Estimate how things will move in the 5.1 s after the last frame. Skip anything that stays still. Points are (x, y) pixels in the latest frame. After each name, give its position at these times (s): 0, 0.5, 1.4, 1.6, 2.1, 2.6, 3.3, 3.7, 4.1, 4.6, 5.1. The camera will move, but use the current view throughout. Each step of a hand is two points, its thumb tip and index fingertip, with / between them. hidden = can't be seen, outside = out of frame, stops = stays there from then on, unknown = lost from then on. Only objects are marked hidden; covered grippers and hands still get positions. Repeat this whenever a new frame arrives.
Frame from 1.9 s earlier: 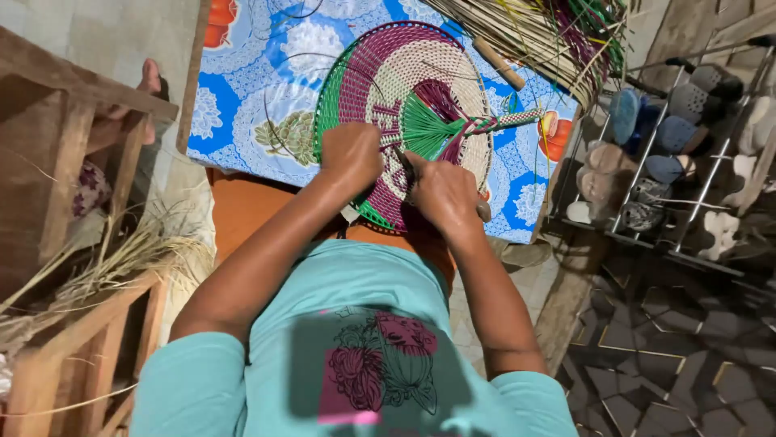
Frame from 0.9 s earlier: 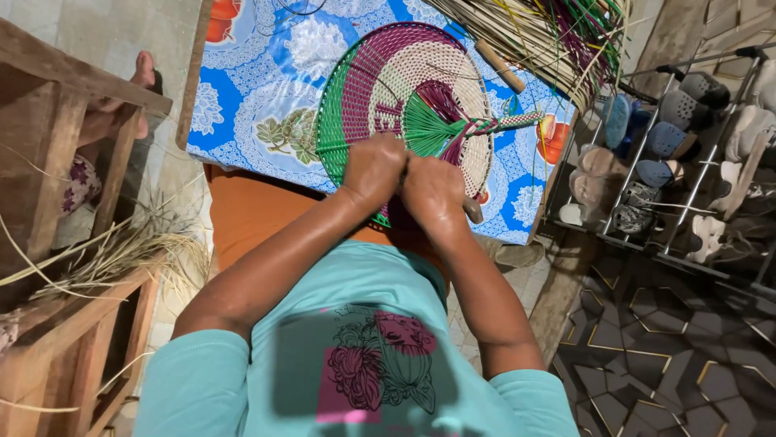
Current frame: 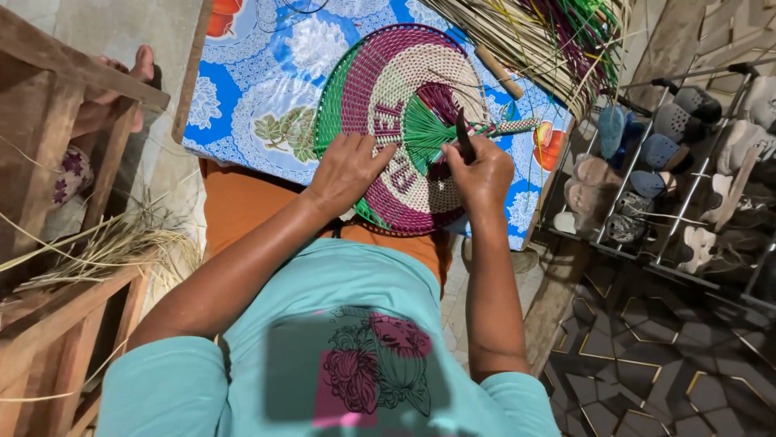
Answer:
dark-bladed knife with wooden handle: (467, 146) (465, 139) (463, 131) (463, 128) (460, 126) (464, 127) (453, 132) (436, 135) stops
thin purple straw strand: (453, 91) (454, 87) (463, 83) (460, 78) (458, 70) (467, 88) (433, 121) (402, 143) (396, 142) (396, 146) (290, 163)
left hand: (382, 153)/(389, 149) (377, 154)/(398, 145) (377, 155)/(393, 148) (378, 157)/(394, 148) (379, 154)/(385, 152) (377, 155)/(385, 153) (381, 156)/(381, 152) (374, 149)/(374, 153) (362, 152)/(364, 154) (375, 155)/(367, 155) (170, 189)/(168, 188)
right hand: (442, 149)/(456, 155) (444, 146)/(456, 151) (440, 140)/(450, 149) (437, 137)/(449, 144) (433, 137)/(444, 144) (437, 144)/(452, 144) (433, 140)/(450, 138) (419, 141)/(430, 137) (419, 144)/(428, 142) (415, 149)/(428, 147) (425, 137)/(437, 146)

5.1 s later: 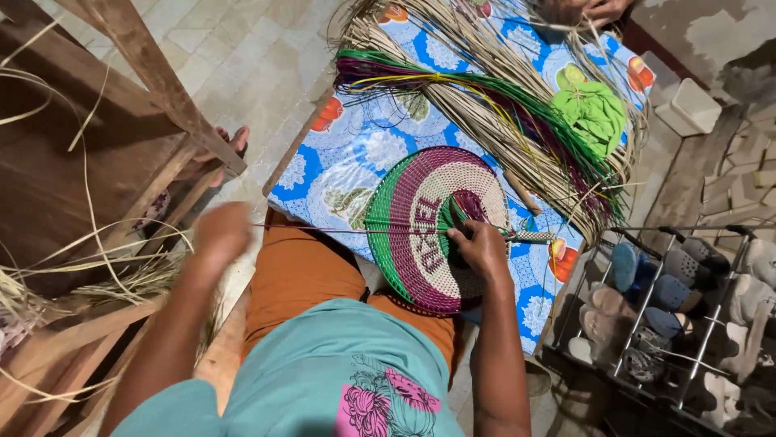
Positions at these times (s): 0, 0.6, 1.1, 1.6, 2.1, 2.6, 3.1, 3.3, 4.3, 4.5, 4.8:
dark-bladed knife with wooden handle: (464, 227) (468, 231) (468, 224) (462, 221) (465, 229) (480, 232) (480, 256) (473, 272) stops
thin purple straw strand: (339, 231) (425, 235) (422, 229) (417, 232) (428, 231) (360, 157) (361, 157) (365, 156) (389, 160) (423, 174) (435, 239)
left hand: (243, 230)/(240, 229) (404, 244)/(397, 237) (396, 239)/(391, 239) (404, 243)/(389, 238) (412, 235)/(403, 233) (400, 233)/(390, 232) (401, 233)/(392, 232) (401, 233)/(392, 231) (420, 235)/(413, 235) (428, 237)/(425, 238) (414, 219)/(409, 213)
right hand: (455, 231)/(464, 241) (449, 233)/(458, 238) (453, 232)/(457, 233) (434, 231)/(455, 235) (451, 233)/(459, 233) (476, 226)/(467, 230) (479, 244)/(470, 239) (465, 257)/(450, 238) (451, 261)/(438, 244) (446, 255)/(437, 248) (452, 251)/(450, 239)

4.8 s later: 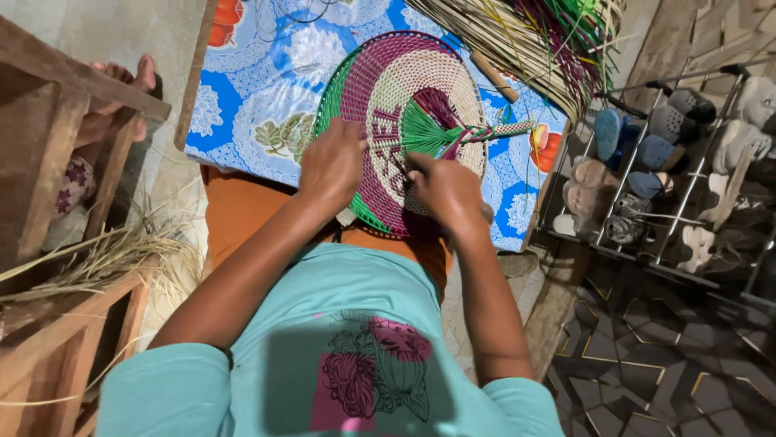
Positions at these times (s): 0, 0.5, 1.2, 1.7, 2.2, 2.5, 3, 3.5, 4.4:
dark-bladed knife with wooden handle: (436, 191) (560, 198) (470, 172) (440, 148) (440, 139) (451, 138) (442, 137) (437, 135) (425, 140)
thin purple straw strand: (394, 164) (489, 196) (454, 139) (446, 129) (415, 138) (416, 138) (411, 143) (410, 144) (404, 157)
left hand: (364, 146)/(358, 139) (357, 220)/(368, 216) (353, 190)/(338, 194) (339, 177)/(336, 169) (336, 156)/(349, 153) (336, 155)/(349, 153) (339, 158)/(358, 149) (340, 161)/(361, 152) (342, 161)/(364, 151)
right hand: (416, 175)/(411, 160) (522, 191)/(538, 186) (443, 170)/(456, 179) (413, 158)/(429, 160) (418, 146)/(430, 151) (428, 143)/(439, 147) (420, 144)/(432, 151) (416, 146)/(428, 151) (412, 146)/(422, 152)

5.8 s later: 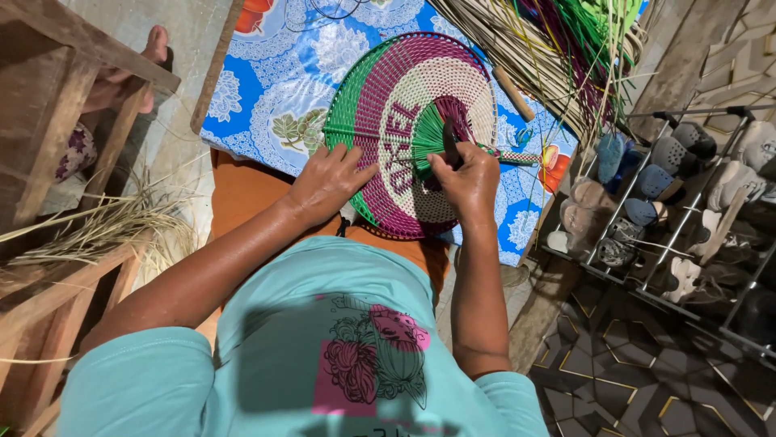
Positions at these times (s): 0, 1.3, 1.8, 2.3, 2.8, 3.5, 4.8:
dark-bladed knife with wooden handle: (452, 152) (450, 146) (449, 142) (411, 151) stops
thin purple straw strand: (422, 158) (418, 154) (417, 155) (379, 164) (366, 167) (302, 176) (351, 173)
left hand: (358, 164)/(371, 166) (361, 165)/(376, 163) (362, 167)/(377, 162) (366, 172)/(358, 157) (338, 192)/(345, 180) (199, 192)/(194, 203) (327, 198)/(310, 190)
right hand: (432, 159)/(440, 163) (425, 158)/(437, 163) (429, 153)/(443, 152) (395, 163)/(411, 159) (394, 164)/(414, 164) (405, 157)/(417, 166) (392, 163)/(411, 165)

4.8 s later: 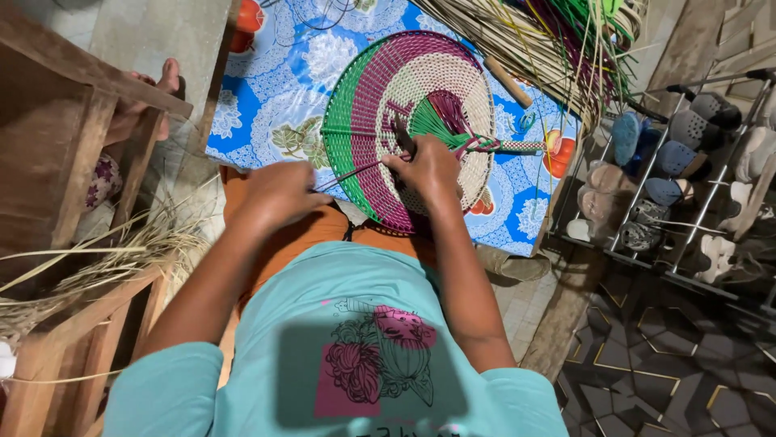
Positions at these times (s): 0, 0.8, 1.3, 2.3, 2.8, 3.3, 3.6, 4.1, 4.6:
dark-bladed knife with wooden handle: (407, 144) (413, 146) (413, 146) (445, 176) (424, 198) (421, 198) (419, 198) (418, 175) (457, 149)
thin purple straw strand: (348, 175) (366, 165) (285, 93) (285, 91) (301, 83) (300, 78) (312, 67) (386, 184) (409, 114)
left hand: (326, 200)/(310, 194) (340, 177)/(329, 179) (374, 167)/(362, 170) (358, 170)/(350, 171) (372, 168)/(359, 170) (370, 166)/(364, 167) (371, 161)/(368, 165) (369, 173)/(366, 189) (362, 179)/(355, 181)
right hand: (387, 162)/(407, 161) (398, 161)/(407, 160) (400, 158)/(407, 158) (436, 167)/(430, 164) (413, 195)/(396, 177) (409, 194)/(396, 180) (403, 189)/(396, 180) (389, 187)/(392, 170) (433, 157)/(447, 160)

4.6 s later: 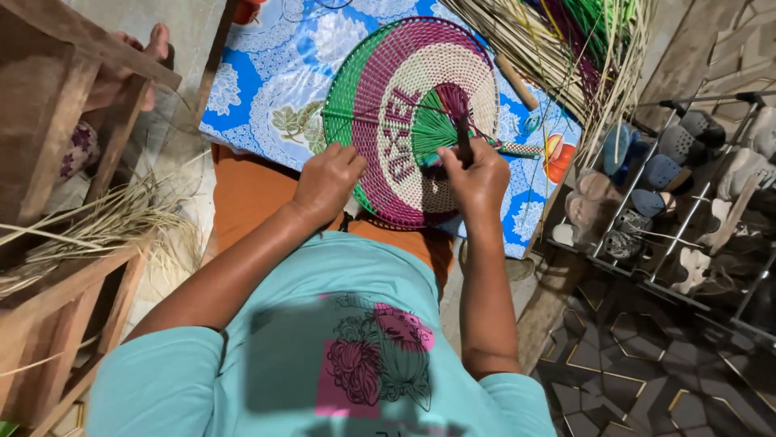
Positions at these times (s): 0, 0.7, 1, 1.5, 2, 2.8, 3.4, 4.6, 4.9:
dark-bladed knife with wooden handle: (464, 147) (451, 140) (446, 141) (450, 139) (442, 138) (435, 142) (412, 135) (422, 135) (419, 134)
thin purple straw strand: (418, 107) (382, 105) (379, 100) (386, 87) (387, 83) (380, 75) (357, 157) (387, 150) (374, 153)
left hand: (363, 170)/(356, 171) (356, 158)/(367, 159) (356, 158)/(370, 156) (355, 159)/(374, 156) (356, 160)/(375, 156) (363, 160)/(363, 147) (322, 165)/(311, 168) (368, 161)/(357, 153) (339, 158)/(336, 158)
right hand: (439, 153)/(453, 157) (429, 147)/(440, 153) (425, 149)/(438, 153) (429, 150)/(439, 157) (420, 149)/(433, 154) (412, 141)/(428, 145) (399, 150)/(409, 150) (405, 152)/(410, 147) (406, 150)/(409, 148)

